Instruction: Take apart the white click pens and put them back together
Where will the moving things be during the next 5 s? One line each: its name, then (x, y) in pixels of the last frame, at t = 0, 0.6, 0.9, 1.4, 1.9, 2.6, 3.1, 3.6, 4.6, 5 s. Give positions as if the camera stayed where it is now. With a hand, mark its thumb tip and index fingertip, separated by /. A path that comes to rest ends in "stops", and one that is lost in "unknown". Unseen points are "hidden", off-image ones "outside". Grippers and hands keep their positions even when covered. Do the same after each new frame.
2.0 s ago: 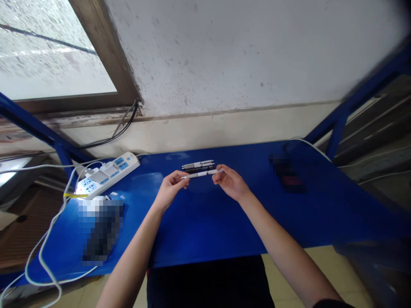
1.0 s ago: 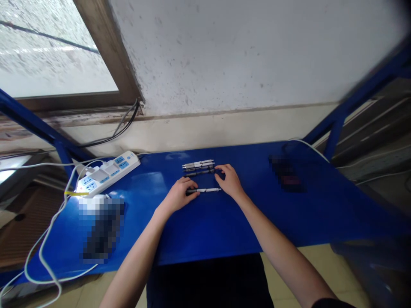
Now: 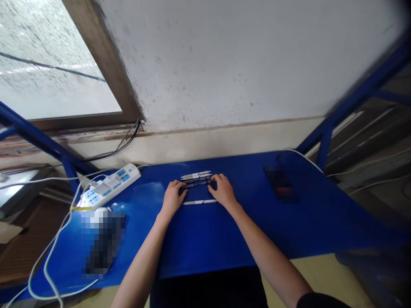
dark gray click pen: (197, 185) (197, 184) (197, 182) (196, 187) (195, 186) (194, 186) (189, 184) (186, 184) (178, 184) (179, 180)
left hand: (186, 189)/(188, 186) (185, 187)/(188, 187) (186, 185)/(187, 186) (185, 183)/(184, 196) (188, 186)/(189, 186) (187, 185)/(187, 191) (185, 185)/(185, 186) (180, 182)/(181, 183) (176, 181)/(176, 182) (179, 181)/(176, 181)
right hand: (211, 185)/(211, 181) (209, 187)/(210, 187) (209, 183)/(210, 184) (207, 182)/(206, 184) (208, 182)/(206, 182) (210, 182)/(207, 180) (218, 175)/(216, 175) (215, 178)/(213, 177) (219, 175)/(218, 174) (215, 178)/(215, 176)

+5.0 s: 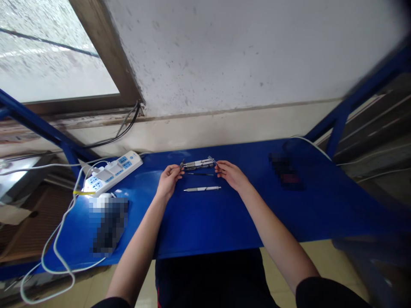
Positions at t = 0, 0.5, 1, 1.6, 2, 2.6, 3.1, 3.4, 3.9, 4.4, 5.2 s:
dark gray click pen: (181, 166) (179, 164) (181, 167) (180, 168) (178, 170) (177, 174) (179, 175) (181, 176) (187, 172) (187, 173) (186, 167)
translucent gray pen barrel: (214, 163) (217, 163) (216, 163) (218, 161) (222, 166) (216, 166) hidden hidden hidden hidden (224, 159)
thin black pen refill: (200, 175) (200, 175) (200, 175) (200, 175) (200, 175) (200, 175) (200, 175) (198, 175) (199, 169) (199, 172) (195, 159)
left hand: (181, 168)/(178, 167) (182, 168)/(180, 163) (184, 169)/(183, 165) (183, 169)/(181, 166) (175, 175)/(177, 172) (175, 177)/(179, 173) (178, 176)/(182, 173) (180, 176)/(184, 173) (185, 170)/(187, 177) (191, 175)/(192, 171) (182, 167)/(186, 172)
right hand: (218, 164)/(218, 163) (219, 164)/(214, 163) (217, 165)/(216, 163) (220, 165)/(219, 163) (226, 168)/(224, 167) (214, 172)/(212, 171) (212, 174)/(209, 176) (212, 174)/(209, 177) (214, 166)/(212, 166) (210, 168)/(210, 175) (225, 161)/(225, 164)

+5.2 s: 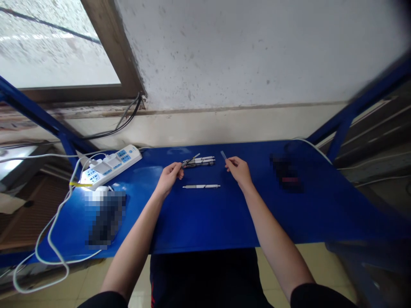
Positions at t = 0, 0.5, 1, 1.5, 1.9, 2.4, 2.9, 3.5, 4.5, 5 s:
dark gray click pen: (186, 163) (190, 167) (197, 168) (196, 168) (199, 170) (201, 167) (201, 168) (202, 162) (203, 173) (203, 181)
translucent gray pen barrel: (225, 157) (212, 164) hidden hidden hidden hidden hidden hidden hidden hidden
left hand: (182, 163)/(185, 168) (186, 165)/(189, 172) (191, 172)/(191, 169) (184, 163)/(186, 178) (192, 171)/(191, 169) (191, 169)/(192, 169) (191, 169)/(191, 174) (188, 169)/(188, 165) (195, 177)/(197, 177) (192, 176)/(195, 177)
right hand: (226, 160)/(226, 162) (217, 162)/(213, 166) (214, 166)/(212, 164) (211, 167)/(206, 167) (212, 165)/(209, 171) (215, 162)/(211, 168) (215, 163)/(211, 169) (223, 157)/(212, 159) (215, 164)/(211, 167) (219, 167)/(215, 164)

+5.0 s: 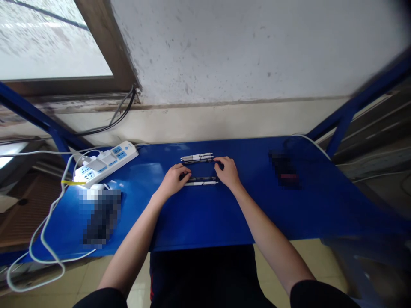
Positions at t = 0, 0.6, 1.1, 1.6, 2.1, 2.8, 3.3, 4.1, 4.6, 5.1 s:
left hand: (190, 174)/(192, 174) (184, 169)/(186, 164) (184, 170)/(185, 163) (188, 166)/(188, 166) (186, 163)/(186, 170) (190, 167)/(190, 170) (189, 167)/(188, 167) (186, 164)/(186, 172) (190, 168)/(189, 164) (183, 161)/(183, 169)

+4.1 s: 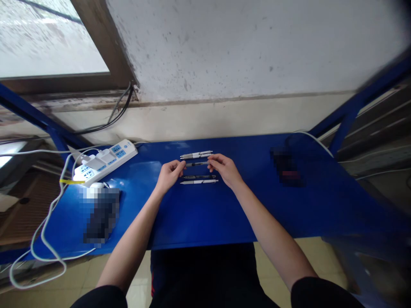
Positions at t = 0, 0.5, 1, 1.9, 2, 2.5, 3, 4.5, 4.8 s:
dark gray click pen: (196, 163) (197, 164) (195, 159) (187, 160) (187, 160) (182, 158) stops
left hand: (186, 162)/(185, 171) (190, 167)/(189, 163) (182, 160)/(183, 168) (182, 161)/(182, 159) (182, 161)/(182, 159) (179, 159)/(177, 159) (181, 162)/(182, 158) (184, 164)/(184, 159) (184, 162)/(186, 160)

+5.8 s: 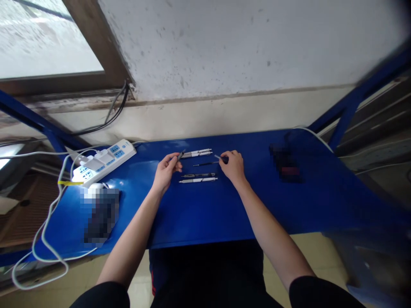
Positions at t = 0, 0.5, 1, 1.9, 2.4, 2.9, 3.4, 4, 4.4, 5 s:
dark gray click pen: (179, 157) (180, 160) (182, 163) (189, 165) (183, 160) (181, 156) (184, 158) (187, 159) (191, 161) (191, 158)
translucent gray pen barrel: (220, 157) hidden hidden (222, 159) (223, 158) (214, 153) (211, 155) (209, 156) (206, 159) hidden
thin black pen refill: (205, 164) (205, 164) (200, 161) (197, 165) (194, 157) (191, 150) hidden hidden hidden hidden
left hand: (179, 157)/(180, 155) (178, 157)/(182, 163) (180, 165)/(183, 162) (186, 163)/(187, 172) (184, 163)/(182, 160) (178, 158)/(178, 158) (179, 158)/(181, 162) (181, 159)/(182, 162) (181, 159)/(183, 163) (177, 157)/(180, 159)
right hand: (222, 158)/(221, 157) (210, 165)/(207, 163) (210, 163)/(208, 164) (207, 159)/(199, 159) (224, 157)/(224, 154) (218, 152)/(215, 154) (216, 153)/(216, 153) stops

